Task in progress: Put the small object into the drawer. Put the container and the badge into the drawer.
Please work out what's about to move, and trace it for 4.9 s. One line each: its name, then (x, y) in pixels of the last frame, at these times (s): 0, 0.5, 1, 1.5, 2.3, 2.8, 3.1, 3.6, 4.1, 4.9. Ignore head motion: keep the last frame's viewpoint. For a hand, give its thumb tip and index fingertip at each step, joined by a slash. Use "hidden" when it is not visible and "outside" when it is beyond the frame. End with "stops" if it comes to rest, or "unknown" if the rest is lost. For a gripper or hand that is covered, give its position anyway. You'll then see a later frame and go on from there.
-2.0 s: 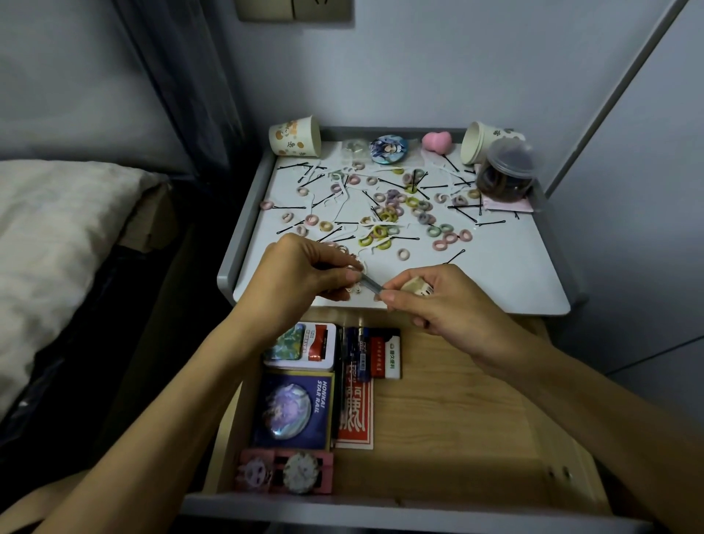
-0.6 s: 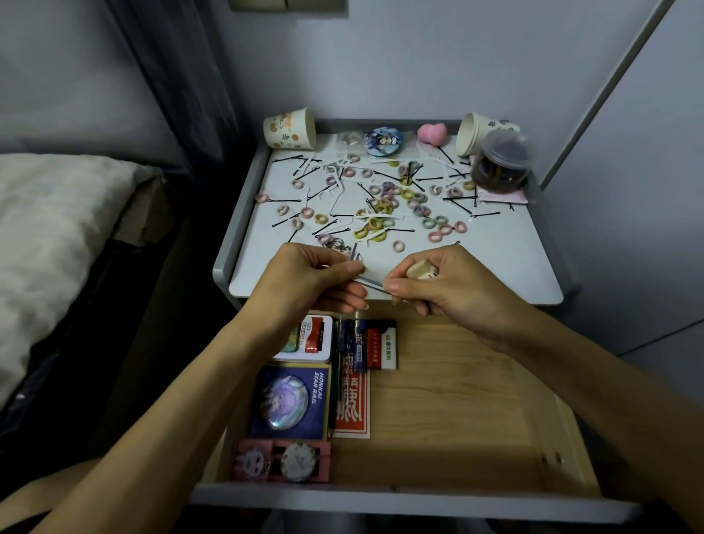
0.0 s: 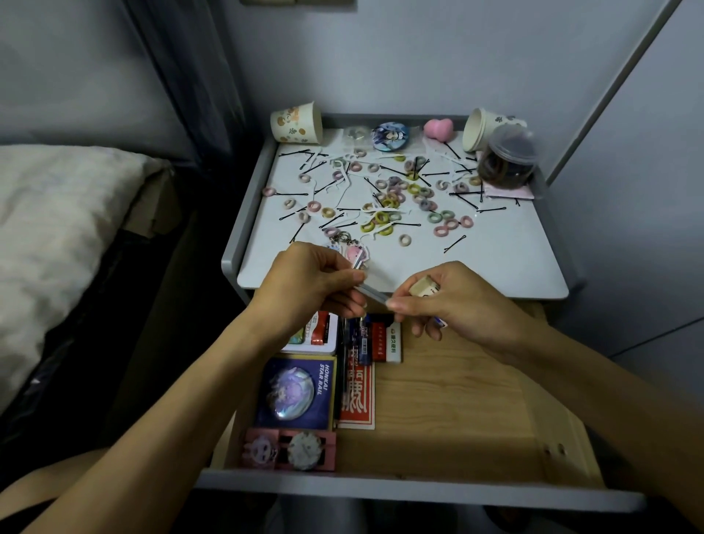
metal hex keys: (372, 292) (375, 362) (410, 343) (400, 342) (400, 342) (400, 342) (400, 342) (400, 342) (400, 342) hidden
small eraser in white and blue sleeve: (426, 288) (423, 360) (437, 348) (432, 334) (431, 324) (438, 351) (439, 352) (415, 333) stops
left hand: (358, 276)/(358, 287) (315, 308)/(301, 317) (283, 321)/(271, 313) (285, 318)/(274, 313) (286, 316)/(274, 310) (288, 319)/(274, 312) (287, 319)/(274, 311) (290, 317)/(276, 310) (290, 313)/(274, 302) (412, 197)/(409, 206)
right hand: (390, 303)/(390, 309) (400, 377)/(401, 386) (411, 355)/(415, 359) (415, 341)/(415, 349) (420, 333)/(416, 328) (438, 333)/(431, 330) (447, 369)/(442, 349) (411, 341)/(415, 339) (410, 337)/(420, 330) (492, 168)/(505, 145)

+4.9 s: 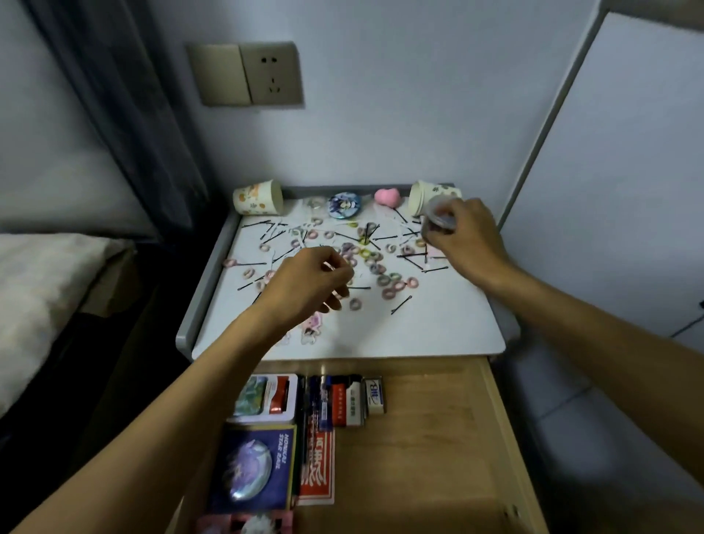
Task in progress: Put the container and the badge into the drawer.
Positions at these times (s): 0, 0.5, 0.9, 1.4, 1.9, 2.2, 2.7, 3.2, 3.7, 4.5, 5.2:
round lidded plastic container: (440, 218) (438, 207) (427, 205) (418, 211) (345, 305) (282, 400) (246, 442) (247, 441) (244, 455) stops
round blue anime badge: (344, 205) (356, 197) (352, 197) (353, 177) (289, 275) (209, 348) (184, 364) (198, 381) (226, 403) (235, 443) (230, 451)
left hand: (354, 262)/(353, 270) (361, 194)/(351, 181) (357, 207)/(339, 186) (355, 173)/(349, 180) (281, 275)/(308, 284) (195, 355)/(219, 353) (167, 367)/(186, 360) (185, 384)/(193, 380) (216, 405)/(219, 400) (194, 388)/(198, 374) (203, 383)/(209, 373)
right hand: (428, 231)/(438, 211) (428, 223)/(448, 183) (414, 225)/(435, 176) (401, 237)/(430, 173) (316, 360)/(347, 246) (251, 472)/(270, 373) (238, 490)/(238, 405) (231, 499)/(242, 397) (200, 452)/(201, 377) (220, 481)/(215, 405) (226, 461)/(227, 386)

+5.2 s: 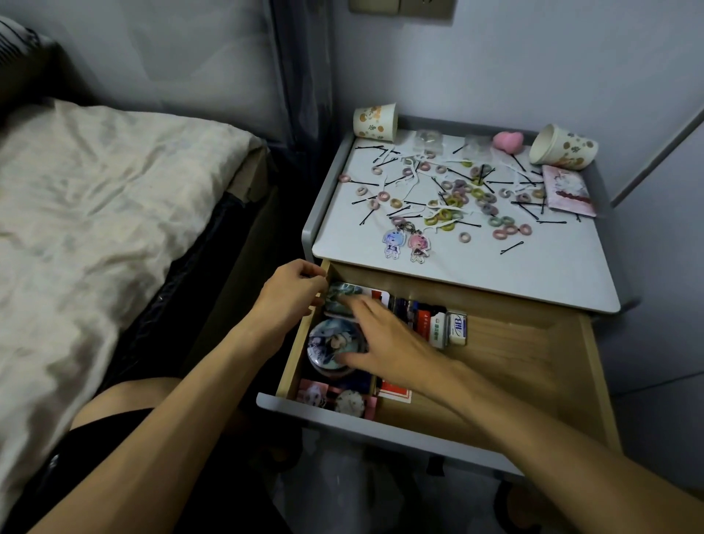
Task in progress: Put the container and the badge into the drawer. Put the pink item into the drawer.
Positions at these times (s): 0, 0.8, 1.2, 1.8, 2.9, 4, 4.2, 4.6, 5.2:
pink heart-shaped sponge: (507, 141) (507, 141) (516, 143) (523, 118) (464, 233) (518, 244) (522, 245) (523, 243) (528, 245)
flat pink packet: (569, 190) (569, 190) (577, 175) (590, 165) (491, 277) (524, 267) stops
blue and pink character keychain: (406, 242) (406, 242) (406, 242) (406, 242) hidden (420, 239) (418, 238) (411, 242) (423, 242)
left hand: (328, 279)/(331, 273) (491, 153)/(496, 153) (517, 141)/(517, 133) (532, 122)/(517, 110) (471, 248)/(468, 218) (434, 246)/(393, 213) (432, 251)/(393, 222) (411, 238)/(389, 239) (437, 250)/(409, 232)
right hand: (338, 348)/(342, 289) (560, 215)/(557, 172) (588, 191)/(572, 168) (607, 175)/(600, 159) (502, 269)/(489, 225) (522, 238)/(510, 239) (526, 238)/(514, 240) (528, 238)/(515, 239) (534, 239)/(515, 242)

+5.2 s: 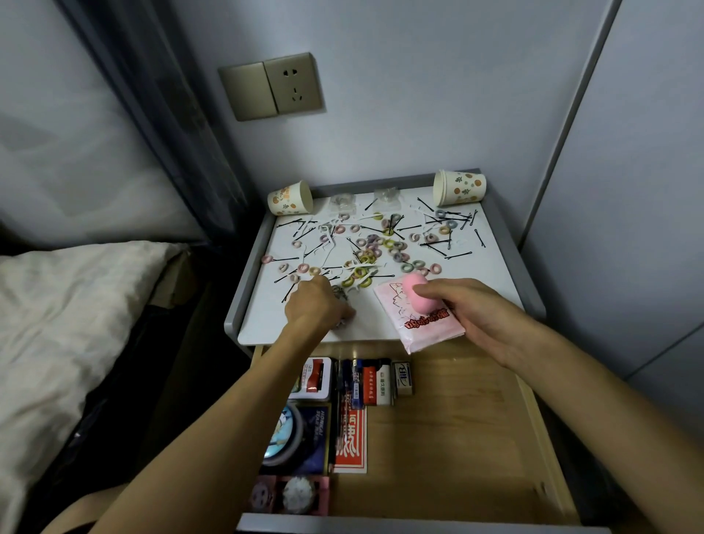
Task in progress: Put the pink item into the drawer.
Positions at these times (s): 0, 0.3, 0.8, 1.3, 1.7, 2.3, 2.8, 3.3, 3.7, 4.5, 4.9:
pink heart-shaped sponge: (419, 293) (420, 297) (447, 404) (454, 392) (450, 411) (457, 405) (468, 376) hidden hidden (486, 372) (486, 372)
flat pink packet: (420, 316) (421, 322) (448, 423) (447, 396) (453, 383) (467, 382) (465, 394) (474, 389) stops
blue and pink character keychain: (341, 305) (338, 305) (346, 355) (369, 380) (370, 387) (372, 388) (374, 390) (375, 393) (377, 398) (375, 415) (376, 422)
left hand: (353, 310)/(326, 299) (346, 313)/(325, 304) (365, 356)/(355, 332) (384, 374)/(381, 359) (383, 376)/(380, 365) (386, 380)/(383, 366) (387, 380)/(385, 367) (384, 381)/(384, 371) (378, 387)/(378, 372) (373, 391)/(373, 376) (374, 396)/(378, 381)
right hand: (414, 290)/(405, 294) (413, 298)/(407, 302) (434, 409)/(433, 392) (447, 405)/(455, 378) (447, 423)/(442, 375) (457, 405)/(460, 376) (465, 380)/(477, 358) (492, 406)/(483, 374) (492, 408)/(475, 367) (373, 431)/(377, 428) (371, 434)/(377, 435)

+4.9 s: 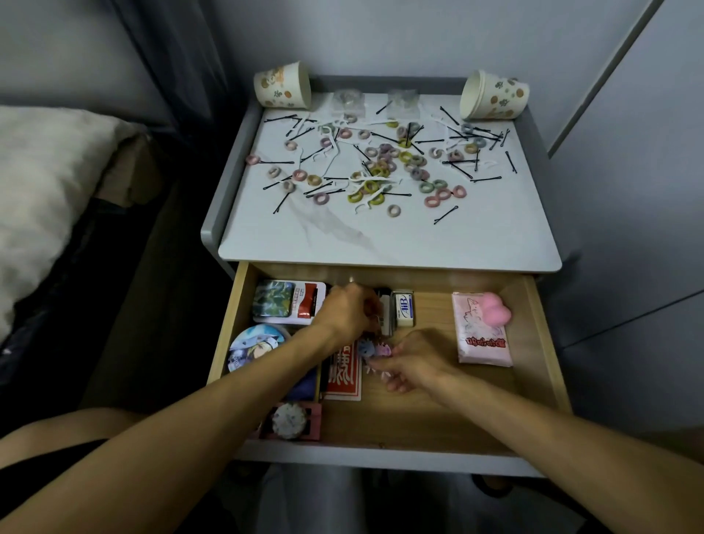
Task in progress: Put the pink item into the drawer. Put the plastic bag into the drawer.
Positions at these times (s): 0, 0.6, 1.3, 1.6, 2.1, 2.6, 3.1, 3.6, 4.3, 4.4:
small clear plastic bag: (348, 102) (348, 102) (348, 102) (348, 102) (348, 102) (355, 89) (361, 76) (357, 177) (388, 312) (374, 315)
small clear plastic bag: (404, 103) (404, 103) (404, 103) (404, 103) (404, 103) (402, 93) (406, 79) (429, 153) (416, 319) (436, 330)
left hand: (374, 326)/(379, 311) (374, 328)/(380, 321) (367, 313)/(372, 305) (372, 229)/(372, 233) (353, 110)/(348, 104) (357, 96)/(345, 84) (345, 58)/(359, 37) (366, 188)/(374, 163) (388, 298)/(393, 308) (372, 301)/(382, 303)
right hand: (369, 364)/(376, 365) (385, 361)/(390, 366) (414, 325)/(413, 335) (423, 257)/(417, 256) (416, 95)/(410, 89) (405, 95)/(415, 79) (407, 86)/(418, 58) (427, 174)/(437, 143) (415, 315)/(413, 304) (431, 323)/(429, 314)

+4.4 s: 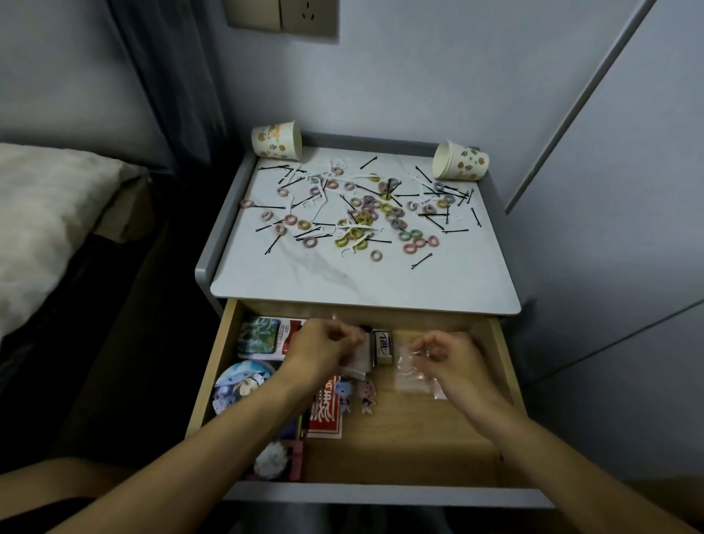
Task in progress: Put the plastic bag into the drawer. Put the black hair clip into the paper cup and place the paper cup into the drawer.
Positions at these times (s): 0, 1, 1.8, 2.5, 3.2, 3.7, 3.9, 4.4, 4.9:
small clear plastic bag: (356, 352) (368, 360) (405, 352) stops
small clear plastic bag: (414, 368) (373, 362) (407, 353) stops
patterned paper cup: (459, 162) (459, 162) (459, 162) (459, 162) (451, 161) (425, 126) (421, 142) (342, 221) (336, 229)
left hand: (356, 340)/(365, 341) (367, 358)/(369, 338) (360, 337)/(363, 334) (412, 196)/(418, 201) (452, 157)/(451, 162) (411, 110)/(410, 119) (411, 117)/(408, 133) (377, 185)/(322, 178) (365, 198)/(334, 182)
right hand: (409, 361)/(408, 353) (377, 364)/(380, 351) (406, 352)/(408, 339) (461, 206)/(465, 178) (449, 176)/(450, 149) (455, 180)/(455, 142) (445, 156)/(436, 122) (417, 224)/(411, 209) (458, 231)/(457, 235)

